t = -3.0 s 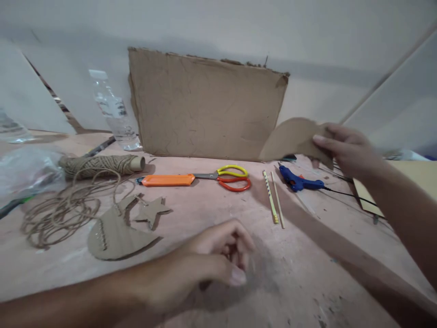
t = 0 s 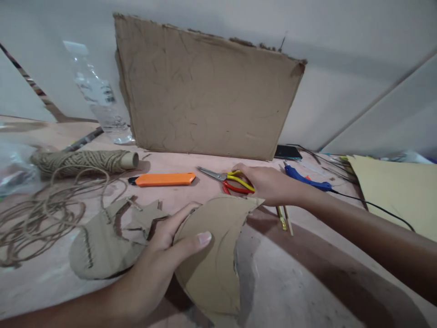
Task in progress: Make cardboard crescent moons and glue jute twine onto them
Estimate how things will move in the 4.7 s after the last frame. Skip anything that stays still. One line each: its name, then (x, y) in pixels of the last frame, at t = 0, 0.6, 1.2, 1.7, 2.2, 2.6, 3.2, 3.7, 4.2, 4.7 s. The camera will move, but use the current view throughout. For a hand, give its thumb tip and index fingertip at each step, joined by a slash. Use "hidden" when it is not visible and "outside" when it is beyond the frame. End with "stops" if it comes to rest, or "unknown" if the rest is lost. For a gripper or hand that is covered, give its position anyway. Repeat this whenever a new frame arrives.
red and yellow handled scissors: (226, 179) (287, 206) (299, 227) (241, 213) (233, 221) (229, 227) (225, 232) stops
left hand: (215, 228)/(212, 213) (220, 229)/(218, 204) (219, 236)/(209, 215) outside outside outside outside outside outside outside
right hand: (238, 199)/(232, 177) (280, 233)/(276, 199) (278, 257)/(273, 222) (248, 273)/(241, 198) (244, 287)/(234, 213) (242, 292)/(227, 219) (239, 301)/(221, 230) (240, 299)/(223, 227) (240, 292)/(224, 229) (236, 288)/(223, 227)

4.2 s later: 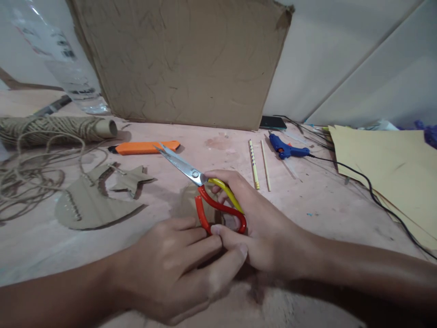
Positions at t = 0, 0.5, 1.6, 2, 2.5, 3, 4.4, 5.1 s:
red and yellow handled scissors: (201, 181) (203, 183) (212, 178) (242, 172) (241, 180) (239, 178) (263, 188) (260, 190)
plain rough-cut cardboard crescent: (193, 204) (193, 204) (193, 204) (203, 204) (197, 229) (194, 208) (172, 197) (173, 190)
left hand: (215, 259)/(245, 256) (215, 258)/(239, 253) (202, 244)/(211, 255) (210, 217)/(203, 183) (201, 205)/(203, 177) (209, 230)/(210, 198) (171, 197)/(180, 194) (183, 194)/(192, 198)
right hand: (216, 227)/(201, 180) (214, 227)/(203, 182) (216, 214)/(219, 173) (217, 199)/(234, 158) (211, 200)/(232, 163) (219, 195)/(234, 165) (265, 220)/(230, 202) (263, 253)/(237, 202)

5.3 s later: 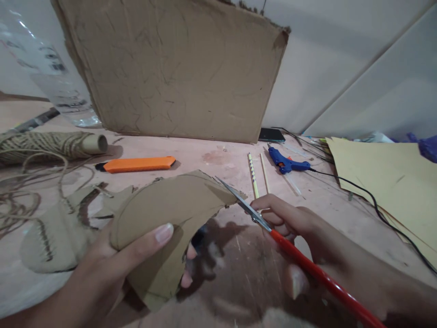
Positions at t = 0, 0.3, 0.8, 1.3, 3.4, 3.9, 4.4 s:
red and yellow handled scissors: (268, 228) (269, 230) (267, 229) (273, 238) hidden hidden (277, 253)
plain rough-cut cardboard crescent: (167, 219) (168, 219) (167, 217) (172, 224) (182, 237) (183, 239) (182, 241)
left hand: (176, 230)/(184, 218) (175, 234)/(180, 227) (178, 233)/(185, 218) (173, 240)/(190, 218) (185, 259)/(205, 220) (190, 255)/(206, 216) (191, 258)/(200, 246)
right hand: (268, 311)/(244, 241) (268, 325)/(250, 240) (259, 313)/(260, 250) (310, 311)/(248, 240) unknown

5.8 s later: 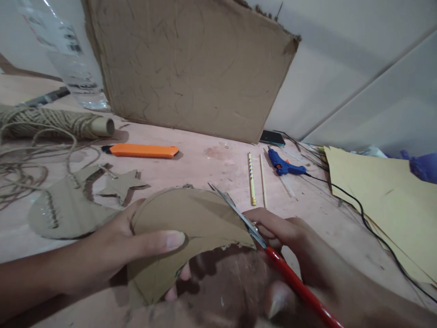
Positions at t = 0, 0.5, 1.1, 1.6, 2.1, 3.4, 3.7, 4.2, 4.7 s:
red and yellow handled scissors: (264, 245) (265, 247) (264, 245) (264, 244) (264, 248) (261, 253) (263, 234) (268, 235) (263, 239)
plain rough-cut cardboard crescent: (180, 226) (181, 232) (182, 233) (184, 233) (186, 239) (188, 246) (190, 242) (192, 237) (194, 233)
left hand: (184, 240)/(200, 221) (184, 248)/(180, 265) (186, 248)/(181, 267) (196, 247)/(190, 269) (202, 263)/(205, 250) (188, 262)/(180, 248) (194, 271)/(201, 233) unknown
right hand: outside/(231, 250) outside/(227, 229) (243, 315)/(234, 228) (242, 301)/(251, 249) (240, 309)/(252, 255) (232, 317)/(266, 265) (242, 278)/(244, 231) (248, 284)/(261, 251) (260, 271)/(262, 255)

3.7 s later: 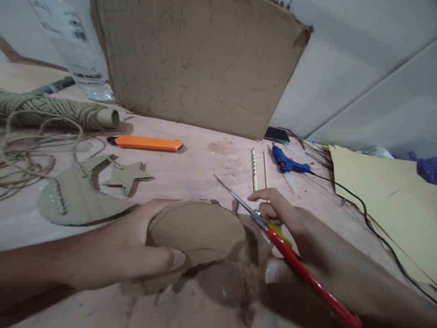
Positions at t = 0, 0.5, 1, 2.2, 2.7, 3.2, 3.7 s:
red and yellow handled scissors: (266, 228) (271, 229) (266, 233) (266, 240) (264, 239) (272, 242) (270, 241)
plain rough-cut cardboard crescent: (193, 233) (195, 229) (197, 224) hidden (201, 228) (207, 237) (207, 236)
right hand: (244, 269)/(246, 224) (250, 274)/(263, 243) (261, 263)/(264, 248) (249, 271)/(260, 251) (245, 273)/(265, 263) (256, 305)/(267, 276) (256, 298)/(273, 279)

